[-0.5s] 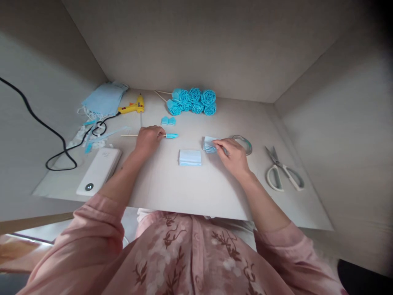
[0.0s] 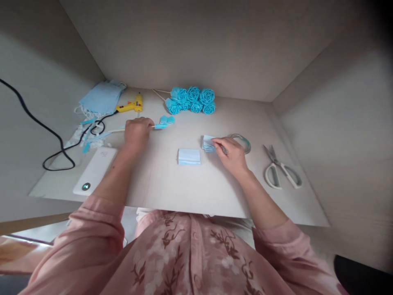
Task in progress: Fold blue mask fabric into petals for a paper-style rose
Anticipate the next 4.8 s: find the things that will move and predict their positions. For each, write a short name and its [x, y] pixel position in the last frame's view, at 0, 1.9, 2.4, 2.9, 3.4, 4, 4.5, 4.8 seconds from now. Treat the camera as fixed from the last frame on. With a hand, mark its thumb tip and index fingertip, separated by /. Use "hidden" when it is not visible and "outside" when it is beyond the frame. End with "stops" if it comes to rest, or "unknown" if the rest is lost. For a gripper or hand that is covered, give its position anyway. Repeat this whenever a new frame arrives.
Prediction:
wooden stick with blue bud: [139, 129] [152, 140] stops
folded blue petal: [171, 120] [171, 120] [171, 120] [171, 120] [171, 120] [171, 120] [171, 118] [190, 120]
right hand: [216, 144]/[210, 142] [217, 143]/[210, 141] [221, 140]/[214, 138] [219, 141]/[213, 137] [224, 139]/[217, 134] [226, 137]/[220, 131] [227, 137]/[221, 130] [229, 136]/[223, 128]

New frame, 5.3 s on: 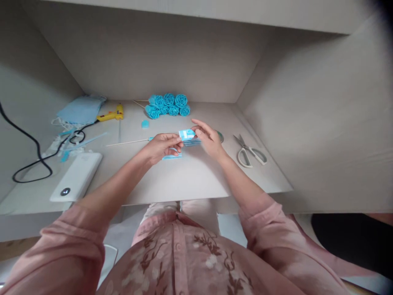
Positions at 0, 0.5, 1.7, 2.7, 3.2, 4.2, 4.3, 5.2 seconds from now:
folded blue petal: [187, 135] [193, 135] [189, 142] [199, 133] [200, 131] [199, 162] stops
folded blue petal: [146, 125] [146, 124] [183, 141] [197, 136] [197, 133] hidden hidden hidden
left hand: [186, 140]/[182, 144] [143, 126]/[145, 126] [180, 136]/[180, 143] [169, 129]/[169, 134] [164, 129]/[167, 132] [172, 139]/[174, 143] [174, 148]/[175, 153] [178, 157]/[178, 161]
right hand: [196, 131]/[190, 122] [198, 131]/[195, 123] [188, 138]/[188, 138] [200, 130]/[203, 134] [199, 129]/[204, 133] [175, 149]/[175, 145] [177, 148]/[176, 146] [177, 146]/[172, 145]

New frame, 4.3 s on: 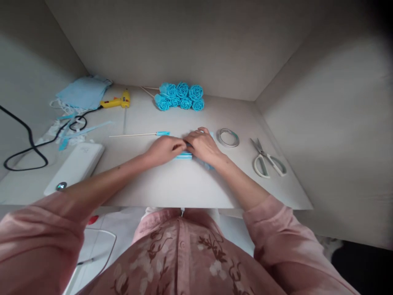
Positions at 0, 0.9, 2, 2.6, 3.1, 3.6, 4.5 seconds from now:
left hand: [184, 146]/[184, 152] [187, 157]/[186, 161] [187, 157]/[187, 160] [186, 157]/[187, 160] [186, 156]/[187, 160] [186, 157]/[186, 161] [168, 132]/[169, 138]
right hand: [186, 146]/[185, 144] [186, 144]/[181, 142] [205, 133]/[192, 133] [199, 132]/[191, 119] [197, 132]/[191, 114] [180, 113]/[171, 109] [187, 128]/[180, 128]

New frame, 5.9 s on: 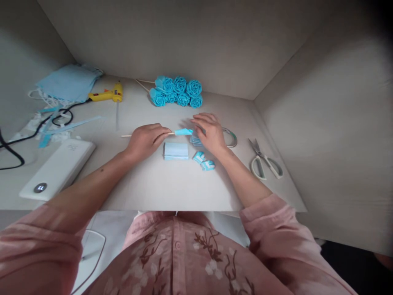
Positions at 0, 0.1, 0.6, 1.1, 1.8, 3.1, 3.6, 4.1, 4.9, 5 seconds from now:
wooden stick with blue bud: [157, 134] [156, 134] [155, 134] [152, 134] [134, 130] stops
left hand: [169, 135]/[171, 134] [168, 134]/[171, 133] [165, 134]/[171, 133] [164, 133]/[170, 133] [151, 129]/[158, 124] [161, 140]/[171, 136] [168, 143]/[175, 138] [168, 143]/[176, 137] [174, 140]/[177, 131] [176, 146]/[178, 134]
right hand: [196, 127]/[188, 123] [200, 127]/[190, 123] [202, 131]/[191, 135] [185, 110]/[172, 107] [190, 136]/[182, 131] [181, 145]/[182, 149] [182, 144]/[181, 146] [179, 147]/[179, 149] [182, 142]/[179, 134] [182, 142]/[179, 132]

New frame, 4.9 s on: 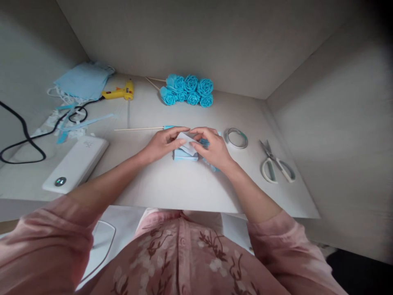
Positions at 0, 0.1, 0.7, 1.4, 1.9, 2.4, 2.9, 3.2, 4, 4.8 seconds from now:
light blue mask fabric square: [186, 143] [187, 143] [188, 152] [186, 173] stops
thin white tape roll: [236, 137] [236, 137] [236, 136] [236, 134] [217, 139] [200, 129] [200, 129] [198, 121] [192, 125] [201, 127]
white-handled scissors: [273, 161] [273, 161] [273, 161] [273, 161] [273, 161] [273, 161] [275, 165] [292, 155] [206, 156] [213, 148]
left hand: [186, 140]/[188, 131] [188, 145]/[189, 134] [189, 153]/[184, 159] [189, 140]/[194, 137] [209, 139]/[210, 147] [196, 132]/[200, 137] [195, 127]/[197, 134] [193, 116]/[193, 127] [184, 116]/[196, 135] [187, 132]/[192, 141]
right hand: [193, 142]/[190, 133] [193, 141]/[190, 132] [218, 124]/[214, 112] [241, 133]/[236, 138] [227, 133]/[218, 136] [265, 146]/[260, 138] [271, 166]/[277, 158] [284, 157]/[278, 145] [212, 149]/[188, 154] [218, 142]/[197, 149]

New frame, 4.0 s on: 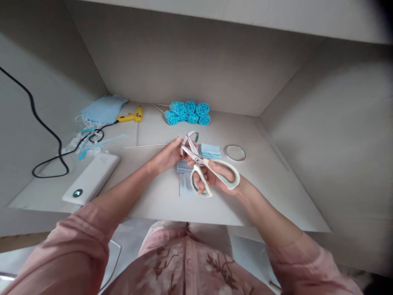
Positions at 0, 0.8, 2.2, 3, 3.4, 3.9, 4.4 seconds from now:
thin white tape roll: [190, 141] [198, 142] [194, 145] [197, 140] [195, 144] [193, 147] [194, 151]
white-handled scissors: [203, 166] [209, 159] [204, 163] [209, 160] [206, 163] [201, 163] [198, 168]
left hand: [183, 134]/[195, 149] [186, 147]/[191, 154] [183, 140]/[184, 158] [181, 142]/[187, 153] [189, 146]/[184, 154] [189, 148]/[186, 150] [191, 153]/[186, 154]
right hand: [208, 160]/[188, 166] [212, 154]/[196, 161] [211, 158]/[190, 167] [214, 154]/[192, 162] [209, 159]/[189, 165] [198, 167]/[185, 165] [198, 170]/[183, 170]

